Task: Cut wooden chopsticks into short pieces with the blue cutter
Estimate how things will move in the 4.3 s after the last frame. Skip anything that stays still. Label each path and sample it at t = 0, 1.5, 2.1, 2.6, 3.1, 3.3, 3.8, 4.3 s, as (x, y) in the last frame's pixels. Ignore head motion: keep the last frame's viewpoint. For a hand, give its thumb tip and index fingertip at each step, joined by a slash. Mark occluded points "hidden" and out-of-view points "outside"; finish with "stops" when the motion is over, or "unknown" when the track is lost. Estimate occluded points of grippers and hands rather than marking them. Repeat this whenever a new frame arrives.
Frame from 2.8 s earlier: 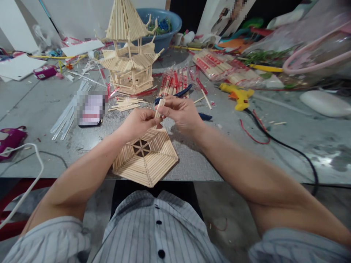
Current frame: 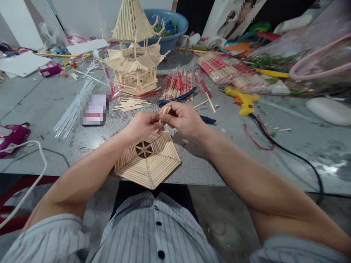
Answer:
bunch of short wooden sticks: (164, 115) (169, 107) (142, 97) (137, 92) (146, 97) (158, 104) (161, 110) (160, 110)
hexagonal wooden stick panel: (147, 156) (147, 156) (147, 156) (143, 143) (148, 133) stops
left hand: (163, 125)/(162, 131) (160, 116)/(160, 125) (141, 105)/(143, 111) (135, 100)/(139, 105) (145, 105)/(149, 109) (153, 113)/(156, 119) (160, 121)/(159, 126) (158, 119)/(160, 122)
right hand: (155, 118)/(162, 117) (172, 98)/(172, 103) (150, 139)/(148, 120) (142, 160)/(134, 136) (146, 129)/(143, 121) (159, 109)/(156, 107) (159, 105)/(164, 112) (164, 100)/(169, 109)

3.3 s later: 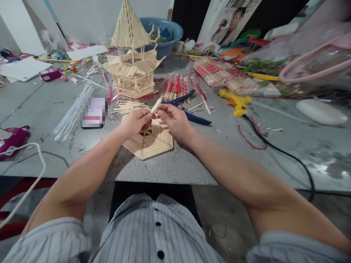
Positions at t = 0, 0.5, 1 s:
left hand: (151, 115)/(154, 121) (158, 123)/(156, 128) (156, 121)/(157, 124)
right hand: (156, 112)/(153, 110) (156, 108)/(161, 114) (160, 103)/(166, 111)

